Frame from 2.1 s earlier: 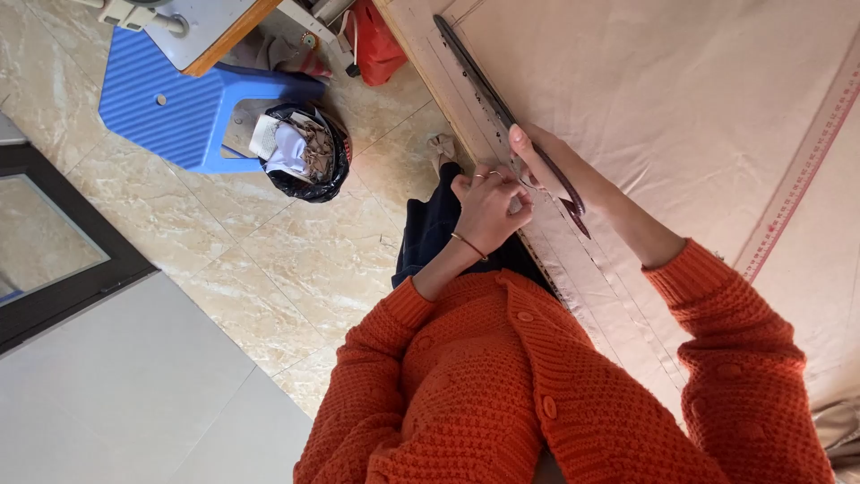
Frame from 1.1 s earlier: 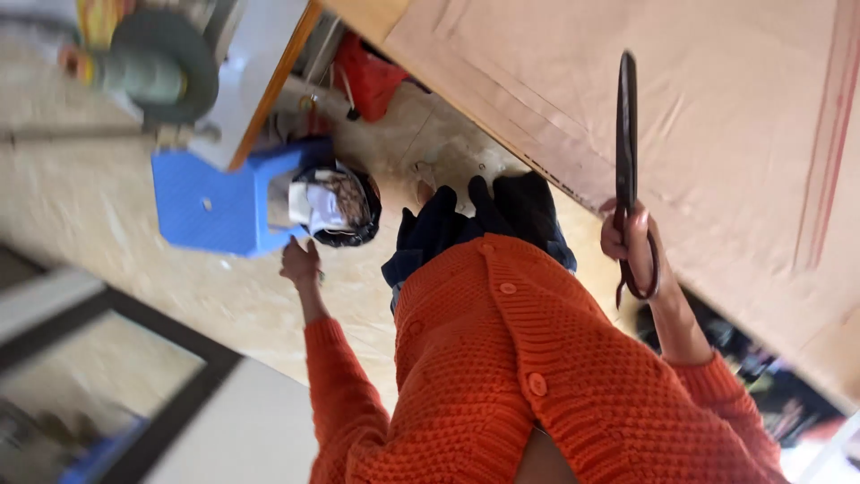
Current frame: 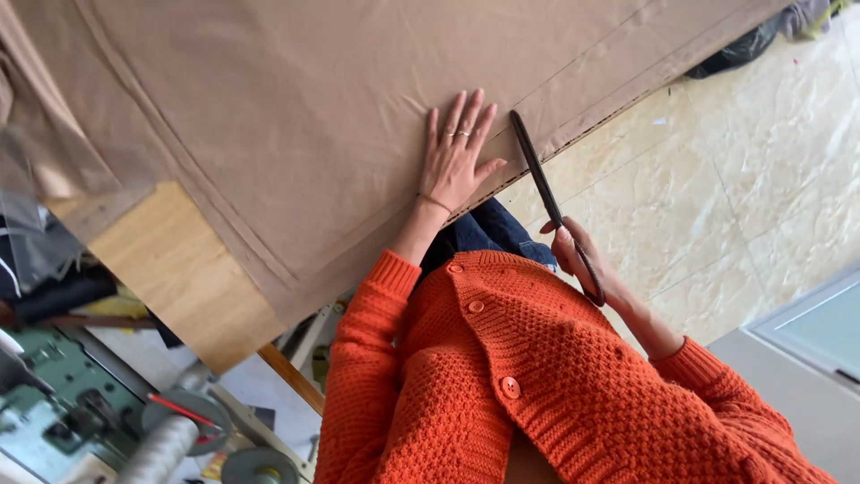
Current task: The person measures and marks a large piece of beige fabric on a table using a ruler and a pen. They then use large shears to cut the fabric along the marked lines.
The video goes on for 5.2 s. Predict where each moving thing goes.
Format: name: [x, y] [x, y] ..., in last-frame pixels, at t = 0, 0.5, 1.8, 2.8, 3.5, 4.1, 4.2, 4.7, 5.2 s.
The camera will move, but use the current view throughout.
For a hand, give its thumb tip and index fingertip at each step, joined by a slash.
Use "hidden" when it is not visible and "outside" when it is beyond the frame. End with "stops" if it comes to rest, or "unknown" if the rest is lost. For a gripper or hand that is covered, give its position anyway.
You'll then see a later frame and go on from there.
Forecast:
large dark tailor's shears: [551, 208] [539, 248] [468, 166] [623, 127] outside outside outside outside outside
left hand: [505, 158]/[494, 104] [487, 184]/[492, 129] [416, 147]/[361, 124] [432, 147]/[388, 132] outside outside outside [665, 36]/[657, 19] [649, 26]/[639, 11]
right hand: [563, 228]/[545, 227] [536, 266]/[518, 263] [510, 191]/[502, 176] [613, 176]/[613, 140] outside outside outside outside outside

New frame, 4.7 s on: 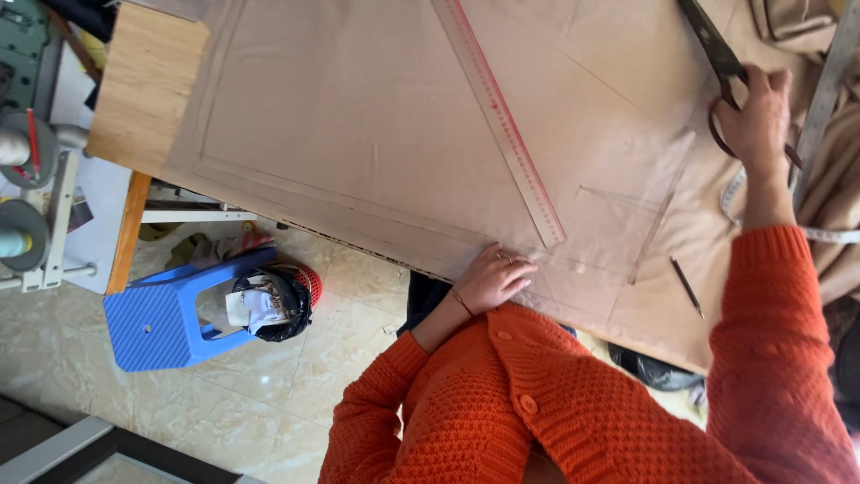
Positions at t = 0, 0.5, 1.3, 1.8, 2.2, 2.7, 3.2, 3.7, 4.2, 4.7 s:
large dark tailor's shears: [727, 67] [723, 43] [738, 95] stops
long clear ruler with red edge: [486, 94] [486, 94] [523, 76] [807, 150] [764, 191] [780, 187] [799, 179] stops
cut beige fabric panel: [437, 121] [437, 121] [437, 121] [437, 121] [439, 120] [436, 120] [462, 103] [364, 104] [340, 180] [523, 252]
left hand: [529, 281]/[536, 267] [527, 265]/[533, 252] [548, 261]/[566, 250] [605, 259]/[623, 251] [449, 145]/[469, 137] [454, 131]/[465, 129] [468, 144]/[484, 144] [292, 170]/[267, 162] [331, 215]/[336, 211] [554, 235]/[572, 229]
right hand: [715, 101]/[742, 64] [708, 83]/[733, 52] [596, 181]/[606, 176] [781, 271]/[777, 280] [768, 261]/[743, 266] [775, 265]/[759, 274] [670, 243]/[689, 230] [461, 144]/[474, 132] [433, 216]/[433, 195] [545, 251]/[534, 241]

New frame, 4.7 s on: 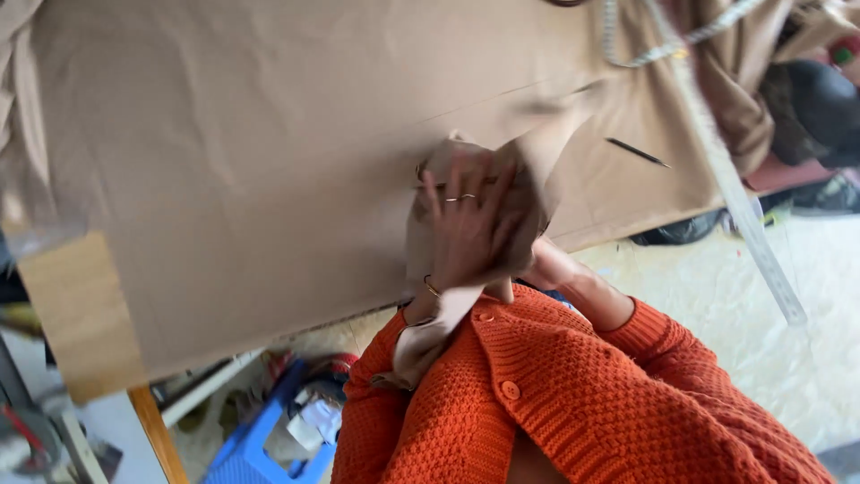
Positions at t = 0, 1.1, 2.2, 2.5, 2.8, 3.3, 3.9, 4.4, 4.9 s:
long clear ruler with red edge: [656, 7] [656, 7] [656, 7] [656, 7] [656, 7] [656, 7] outside [743, 22] [576, 116]
black pen: [637, 152] [637, 152] [637, 152] [643, 141] [622, 69] hidden hidden hidden hidden
left hand: [489, 203]/[498, 188] [509, 227]/[497, 203] [377, 296]/[337, 291] [411, 275]/[368, 264] [465, 253]/[429, 231] [459, 268]/[418, 258] [515, 233]/[479, 206] [573, 222]/[559, 180] [545, 223]/[543, 198]
right hand: [498, 217]/[486, 213] outside [581, 136]/[584, 109] [637, 152]/[637, 134] [607, 80]/[606, 71] outside outside outside [596, 136]/[581, 120]

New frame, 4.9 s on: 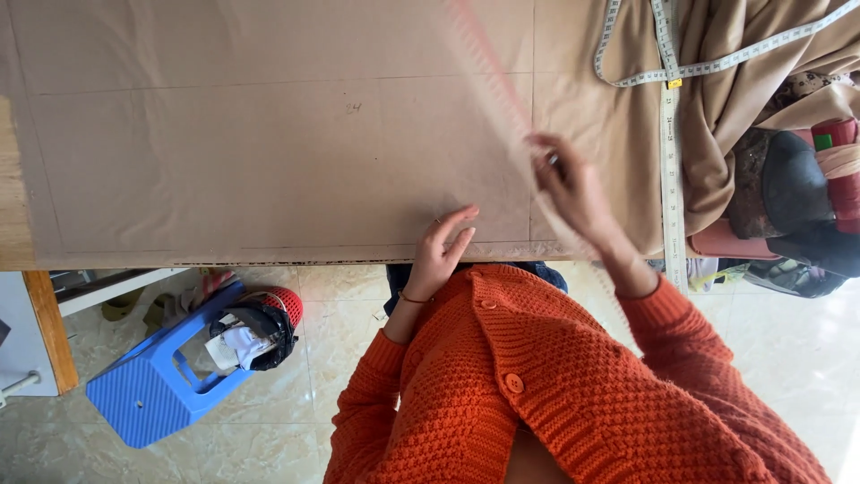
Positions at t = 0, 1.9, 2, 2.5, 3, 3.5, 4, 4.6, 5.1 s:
long clear ruler with red edge: [517, 134] [411, 203] [411, 198] [404, 198] [372, 210] [190, 188] outside [35, 113] [53, 44]
black pen: hidden hidden hidden outside [447, 194] [358, 220] [183, 222] [187, 192] [205, 155]
left hand: [472, 231]/[477, 206] [403, 214]/[419, 210] [402, 212]/[418, 204] [402, 211]/[416, 200] [379, 214]/[396, 204] [255, 213]/[253, 193] [100, 101]/[48, 74] [82, 61]/[21, 28] outside

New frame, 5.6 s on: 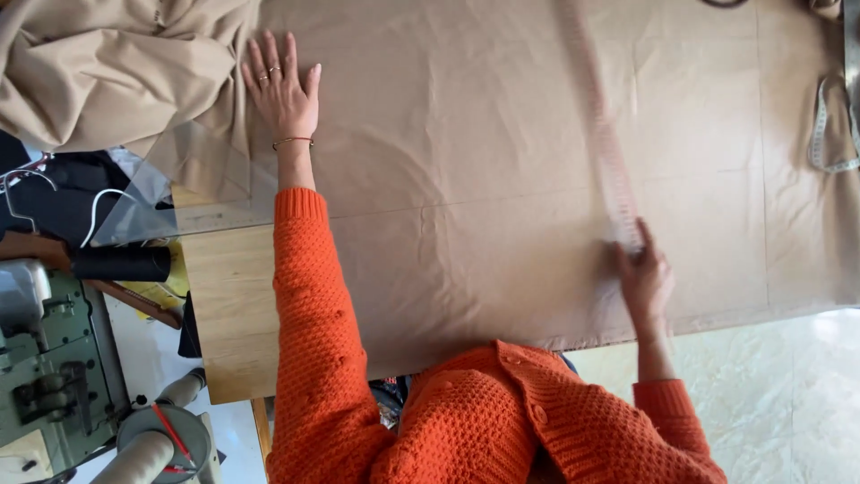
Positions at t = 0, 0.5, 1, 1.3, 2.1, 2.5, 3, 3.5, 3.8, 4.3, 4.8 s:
long clear ruler with red edge: [607, 155] [767, 205] [604, 182] [546, 168] [321, 204] [294, 192] stops
black pen: [660, 285] [752, 300] [669, 267] [624, 245] [438, 303] [436, 245] [350, 105] [311, 46] stops
left hand: [318, 65]/[288, 32] [366, 224]/[341, 194] [338, 318]/[301, 304] [354, 349]/[316, 345] [337, 251]/[343, 236] [302, 248]/[294, 230] [301, 235]/[284, 207] [306, 234]/[285, 207] [295, 232]/[279, 205] [308, 232]/[289, 206] [304, 234]/[287, 208]
right hand: [616, 245]/[641, 219] [730, 281]/[759, 270] [638, 267]/[654, 236] [598, 248]/[602, 216] [419, 306]/[410, 278] [426, 243]/[407, 232] [348, 94]/[340, 105] [308, 42]/[303, 38] [306, 41]/[302, 38] [307, 46]/[300, 42] [301, 44]/[298, 52]

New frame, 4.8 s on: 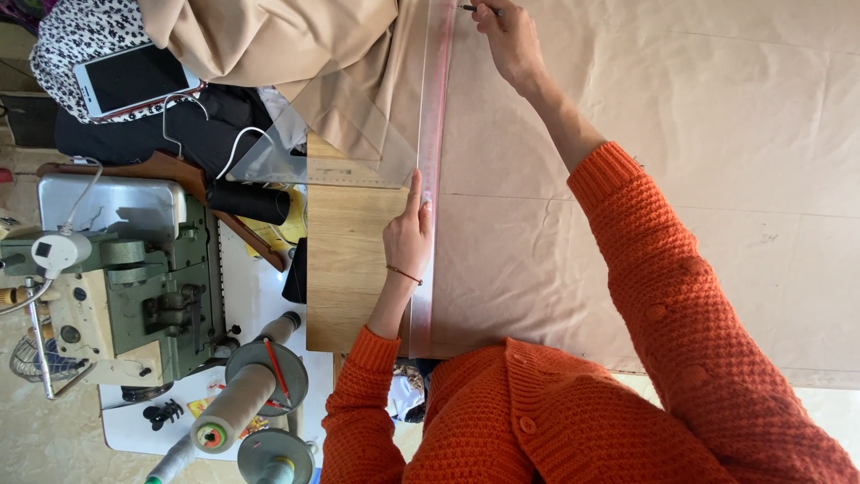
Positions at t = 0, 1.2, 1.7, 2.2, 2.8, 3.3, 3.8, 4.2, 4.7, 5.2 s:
long clear ruler with red edge: [430, 156] [433, 153] [434, 153] [434, 151] [431, 153] [430, 210] [539, 171] [708, 230] [771, 195] [781, 203]
black pen: [484, 9] [496, 20] [484, 60] [473, 100] [470, 138] [589, 313] [634, 363] [787, 351] outside outside
left hand: [425, 204]/[415, 174] [430, 199]/[420, 169] [434, 199]/[421, 168] [433, 197]/[421, 168] [431, 197]/[419, 168] [429, 248]/[411, 219] [577, 293]/[549, 257] [610, 306]/[608, 270] [544, 329]/[514, 311] [542, 326]/[505, 315]
right hand: [483, 3]/[472, 12] [490, 21]/[497, 25] [490, 21]/[485, 28] [468, 94]/[455, 101] [454, 132]/[466, 147] [583, 313]/[567, 310] [585, 354]/[616, 323] [727, 335]/[758, 311] [826, 273]/[849, 247] [833, 276]/[857, 251]

